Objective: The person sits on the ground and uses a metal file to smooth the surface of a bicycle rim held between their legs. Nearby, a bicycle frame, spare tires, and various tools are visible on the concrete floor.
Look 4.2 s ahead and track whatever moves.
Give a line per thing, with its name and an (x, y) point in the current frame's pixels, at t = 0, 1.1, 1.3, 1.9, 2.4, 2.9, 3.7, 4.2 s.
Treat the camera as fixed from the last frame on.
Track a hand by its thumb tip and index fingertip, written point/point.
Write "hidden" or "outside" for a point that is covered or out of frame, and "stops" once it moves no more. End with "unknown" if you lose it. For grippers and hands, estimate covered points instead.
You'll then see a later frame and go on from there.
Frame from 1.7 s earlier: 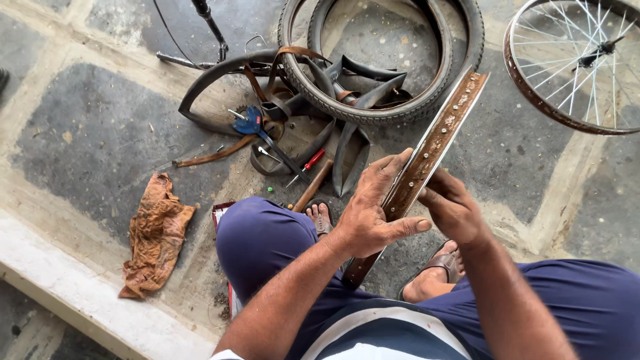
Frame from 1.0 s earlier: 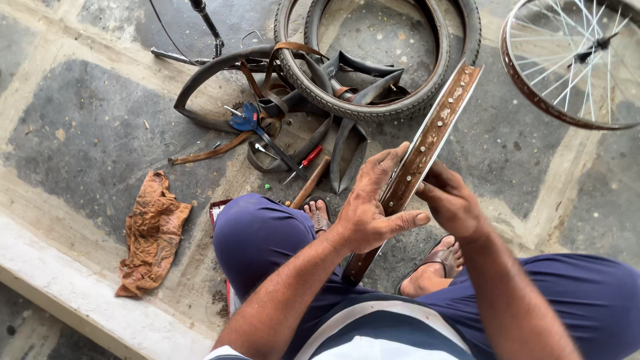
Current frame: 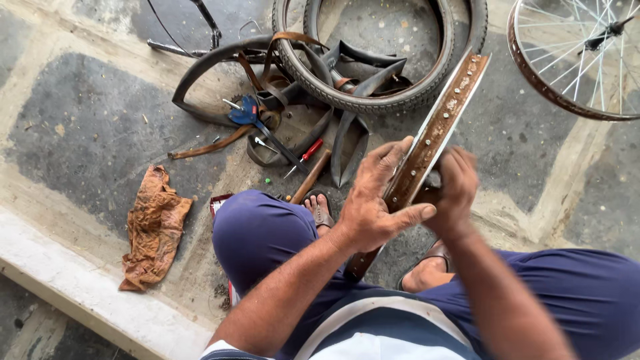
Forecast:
small round metal spoke wrench: (433, 180) (433, 186) (432, 183) (428, 174) (424, 166) (434, 175) (429, 175) (426, 174)
left hand: (431, 215)/(403, 142) (428, 215)/(403, 140) (430, 219)/(404, 142) (435, 190)/(402, 110) (414, 205)/(391, 130) (428, 224)/(402, 141) (422, 221)/(401, 138) (421, 216)/(397, 137)
right hand: (412, 169)/(427, 164) (416, 183)/(413, 172) (424, 178)/(407, 161) (420, 187)/(411, 176) (419, 173)/(420, 158) (418, 157)/(434, 163) (418, 174)/(414, 152) (408, 179)/(416, 169)

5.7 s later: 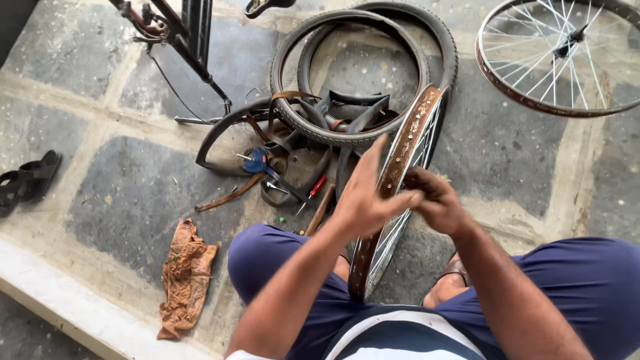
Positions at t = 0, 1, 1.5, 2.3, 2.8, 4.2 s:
left hand: (416, 198)/(379, 133) (409, 237)/(386, 172) (408, 234)/(381, 171) (409, 237)/(382, 173) (408, 233)/(375, 169) (411, 233)/(382, 170)
right hand: (408, 200)/(402, 181) (419, 192)/(407, 183) (392, 202)/(398, 180) (407, 203)/(394, 185) (400, 198)/(413, 193) (404, 204)/(394, 181)

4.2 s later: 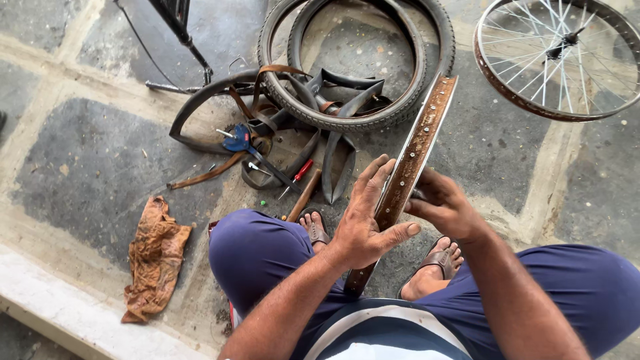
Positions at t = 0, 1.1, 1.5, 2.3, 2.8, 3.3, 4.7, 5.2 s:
left hand: (417, 229)/(390, 161) (400, 225)/(384, 154) (410, 229)/(388, 159) (420, 232)/(396, 162) (419, 228)/(392, 160) (424, 232)/(397, 161) (420, 224)/(389, 157) (417, 226)/(388, 159)
right hand: (407, 198)/(398, 173) (416, 192)/(416, 179) (412, 192)/(402, 170) (428, 186)/(407, 169) (402, 190)/(415, 168) (422, 184)/(418, 169) (406, 180)/(420, 175) (411, 194)/(399, 166)

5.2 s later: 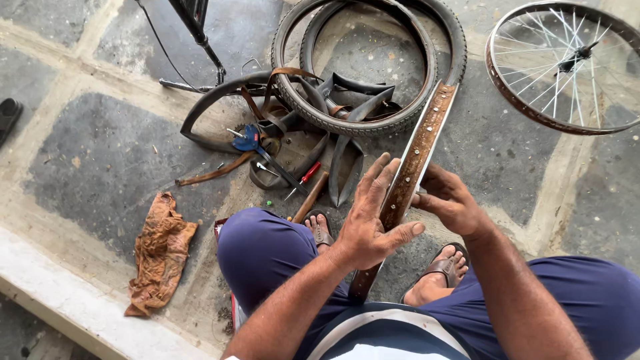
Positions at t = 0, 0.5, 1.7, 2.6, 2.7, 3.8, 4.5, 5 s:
rusty spoked bicycle wheel: (404, 190) (405, 193) (406, 189) (407, 190) (409, 189) (411, 191) (407, 204) (408, 188)
left hand: (421, 232)/(393, 163) (421, 234)/(394, 165) (421, 231)/(393, 164) (423, 232)/(396, 164) (423, 232)/(397, 164) (424, 235)/(400, 167) (443, 184)/(422, 117) (402, 242)/(394, 174)
right hand: (415, 200)/(403, 171) (410, 201)/(406, 178) (427, 182)/(416, 164) (417, 190)/(414, 176) (421, 186)/(409, 171) (422, 182)/(406, 169) (424, 183)/(417, 177) (417, 197)/(412, 190)

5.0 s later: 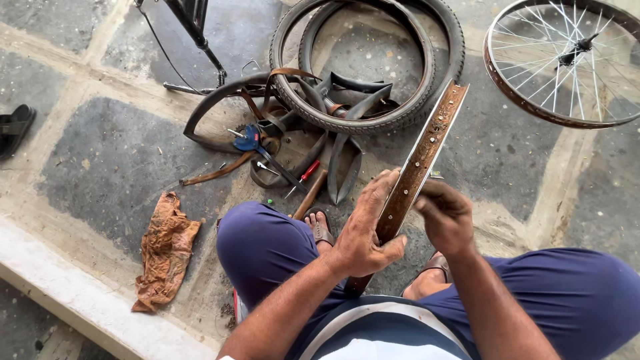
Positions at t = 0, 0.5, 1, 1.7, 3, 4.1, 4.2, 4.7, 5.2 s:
rusty spoked bicycle wheel: (407, 186) (409, 190) (419, 189) (516, 188) (446, 192) (429, 186) (431, 186) (429, 185) (433, 189)
small round metal spoke wrench: hidden (426, 200) (523, 219) outside hidden hidden hidden hidden hidden
left hand: (402, 239)/(393, 172) (400, 247)/(391, 179) (428, 244)/(402, 170) (538, 157)/(585, 162) (429, 232)/(417, 176) (418, 250)/(394, 157) (419, 250)/(393, 156) (398, 245)/(408, 178) (400, 245)/(415, 179)
right hand: (417, 195)/(412, 188) (402, 201)/(414, 190) (432, 187)/(422, 178) outside (436, 204)/(435, 183) (441, 193)/(443, 186) (441, 192)/(444, 184) (454, 181)/(455, 169) (459, 181)/(457, 177)

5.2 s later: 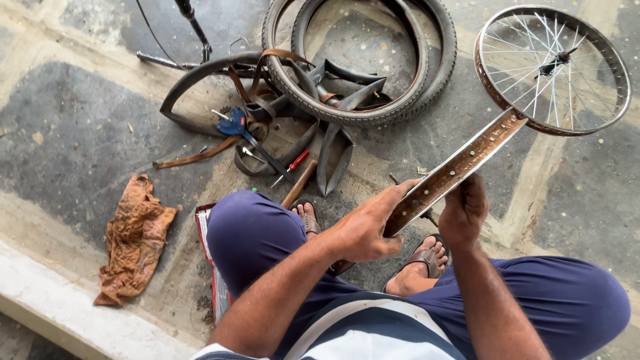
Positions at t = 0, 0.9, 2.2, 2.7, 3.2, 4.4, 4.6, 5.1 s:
left hand: (398, 241)/(418, 175) (396, 238)/(406, 173) (400, 239)/(405, 175) stops
right hand: (452, 180)/(452, 175) (444, 174)/(427, 166) (432, 181)/(432, 169) (438, 179)/(437, 169) (453, 179)/(439, 161) (438, 178)/(435, 173) (439, 185)/(439, 176) (440, 193)/(432, 171)

